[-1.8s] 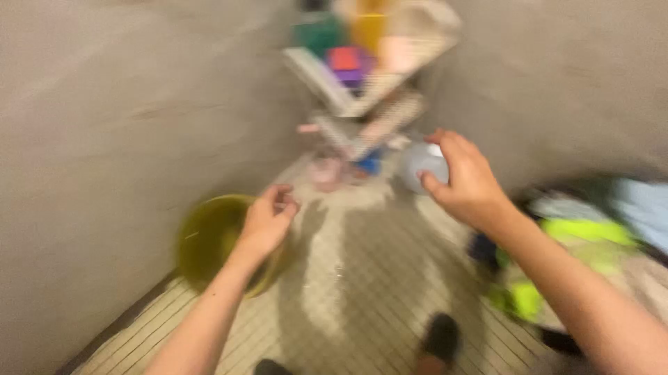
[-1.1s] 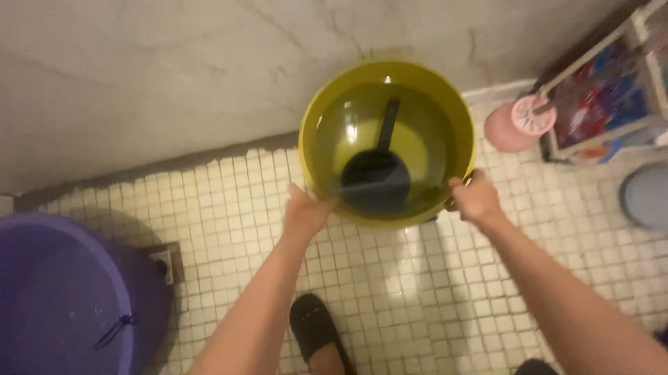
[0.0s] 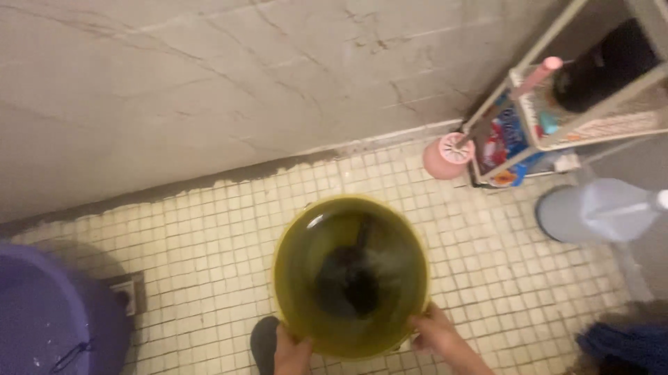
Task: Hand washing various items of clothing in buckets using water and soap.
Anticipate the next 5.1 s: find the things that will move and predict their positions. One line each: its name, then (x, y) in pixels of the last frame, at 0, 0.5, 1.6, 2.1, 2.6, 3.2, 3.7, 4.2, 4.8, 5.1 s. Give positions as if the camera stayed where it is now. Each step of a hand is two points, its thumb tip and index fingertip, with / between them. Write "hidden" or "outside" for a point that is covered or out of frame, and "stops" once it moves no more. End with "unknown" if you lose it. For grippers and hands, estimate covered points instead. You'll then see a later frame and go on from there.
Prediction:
yellow bucket: (351, 276) (467, 325) stops
black water dipper: (347, 281) (350, 289) (361, 267) (399, 258) outside outside outside stops
bunch of light blue, red and black clothes: outside outside outside outside outside outside outside outside outside (555, 368)
left hand: (309, 334)/(290, 318) (329, 318)/(310, 281) (334, 322)/(315, 277) (374, 307)/(338, 262) outside outside outside outside outside/(647, 331) (470, 321)/(469, 289)
right hand: (411, 319)/(415, 307) (373, 274)/(370, 262) (384, 314)/(387, 303) (460, 344)/(458, 326) outside outside outside outside outside outside/(644, 373)

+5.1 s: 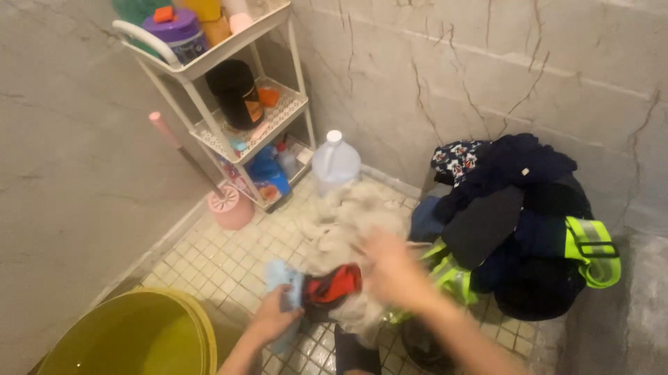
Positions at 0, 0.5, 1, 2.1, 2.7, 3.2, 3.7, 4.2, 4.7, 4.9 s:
neon yellow safety vest: (590, 250) (590, 250) (461, 270) (388, 324) stops
bunch of dark and floral clothes: (501, 203) (504, 204) (410, 210) (351, 234) (351, 234) (351, 234) (351, 234) (351, 234) hidden hidden
black garment: hidden hidden (526, 220) (464, 206) (225, 276) stops
bunch of rust, brown and blue clothes: hidden hidden hidden (530, 244) (474, 220) (475, 222) (358, 252) (366, 253) (320, 234) (320, 234)
white garment: hidden hidden hidden hidden hidden hidden (469, 206) (457, 206) (359, 186) (355, 193)
left hand: (300, 312)/(289, 287) (367, 269)/(359, 255) (399, 221)/(361, 188) (437, 220)/(398, 182) (343, 272)/(323, 263) (375, 241)/(361, 238) (290, 196)/(271, 183) (355, 258)/(344, 242) (360, 212)/(343, 207) (382, 231)/(372, 217)
right hand: (381, 274)/(360, 243) (515, 221)/(565, 189) (359, 264)/(371, 236) (425, 242)/(438, 222) (468, 235)/(516, 209) (484, 229)/(499, 216) (319, 261)/(334, 219) (439, 245)/(456, 205) (364, 255)/(360, 225) (456, 235)/(471, 202)

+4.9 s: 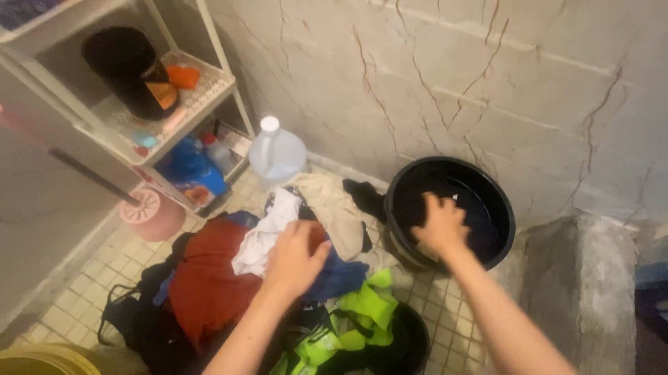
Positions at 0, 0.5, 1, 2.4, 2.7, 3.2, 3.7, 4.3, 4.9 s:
black garment: (449, 203) (439, 207) (360, 156) (335, 234) hidden hidden hidden hidden hidden
navy garment: hidden (479, 222) hidden (390, 190) (280, 264) stops
bunch of pale yellow, white and red clothes: hidden hidden hidden hidden (451, 211) (433, 222) (468, 208) (250, 282) (269, 277)
bunch of black and orange clothes: hidden hidden hidden hidden hidden (459, 231) (459, 231) (459, 231) (441, 229)
left hand: (328, 245)/(316, 227) (354, 225)/(358, 199) (339, 136)/(362, 155) (408, 122)/(372, 69) (339, 211)/(331, 197) (421, 268)/(404, 221) (407, 201)/(384, 204) (284, 232)/(261, 201) (426, 252)/(406, 198)
right hand: (413, 234)/(428, 195) (434, 224)/(431, 200) (387, 178)/(388, 133) (434, 209)/(450, 180) (384, 218)/(398, 187) (417, 239)/(425, 218) (488, 206)/(486, 180) (310, 257)/(313, 225) (439, 208)/(461, 223)

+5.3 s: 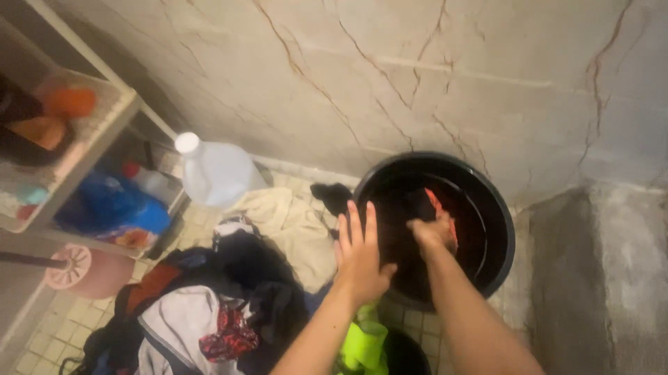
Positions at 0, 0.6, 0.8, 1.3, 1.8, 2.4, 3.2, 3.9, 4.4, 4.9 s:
bunch of black and orange clothes: (423, 229) (438, 194) (214, 142) (229, 308) (224, 319) stops
dark charcoal garment: hidden hidden hidden (411, 275) (410, 247) (410, 227) (511, 79) (229, 326) (250, 309) (248, 264)
left hand: (394, 268)/(366, 203) (468, 349)/(339, 134) unknown
right hand: (410, 228)/(440, 213) (486, 192)/(491, 113) unknown

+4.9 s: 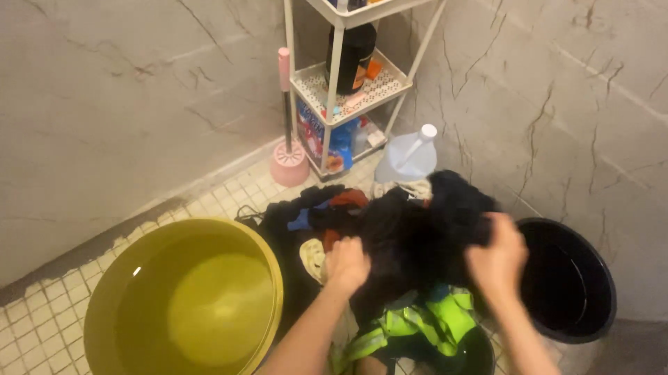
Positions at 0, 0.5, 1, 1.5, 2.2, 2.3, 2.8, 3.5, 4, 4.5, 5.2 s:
dark charcoal garment: (457, 224) (427, 243) stops
small black garment: (378, 245) outside hidden outside (110, 327) (108, 327) (108, 337) (90, 349) (130, 346) (51, 356) (101, 343)
left hand: (369, 262)/(352, 237) (359, 158)/(350, 145) (22, 225)/outside (181, 310)/(170, 296) (200, 281)/(235, 280) (211, 283)/(243, 282) (182, 307)/(200, 338) (205, 303)/(221, 302) (174, 323)/(165, 324) (184, 300)/(203, 304) (174, 296)/(213, 298)
right hand: (482, 238)/(486, 216) (393, 267)/(409, 202) (220, 224)/(219, 178) (259, 272)/(262, 253) (214, 323)/(220, 303) (162, 351)/(178, 333) (219, 278)/(246, 259) outside/(119, 354) (239, 282)/(274, 267) (134, 340)/(154, 318) (221, 309)/(234, 302)

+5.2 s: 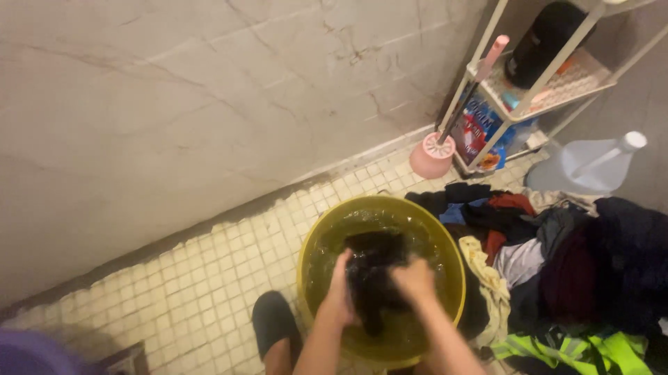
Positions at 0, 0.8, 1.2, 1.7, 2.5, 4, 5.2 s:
black water dipper: hidden hidden hidden hidden outside outside (273, 152)
black bucket: hidden hidden hidden outside outside (457, 148) outside
small black garment: (376, 276) (378, 283) (362, 273) (390, 268) (377, 279) stops
left hand: (359, 253)/(384, 262) (349, 268)/(368, 269) (347, 267)/(372, 263) (391, 263)/(343, 255) (491, 253)/(474, 236) (366, 205)/(332, 178) outside
right hand: (391, 273)/(397, 270) (400, 263)/(420, 248) (345, 290)/(360, 283) (514, 256)/(500, 233) outside outside (332, 251)/(346, 217)

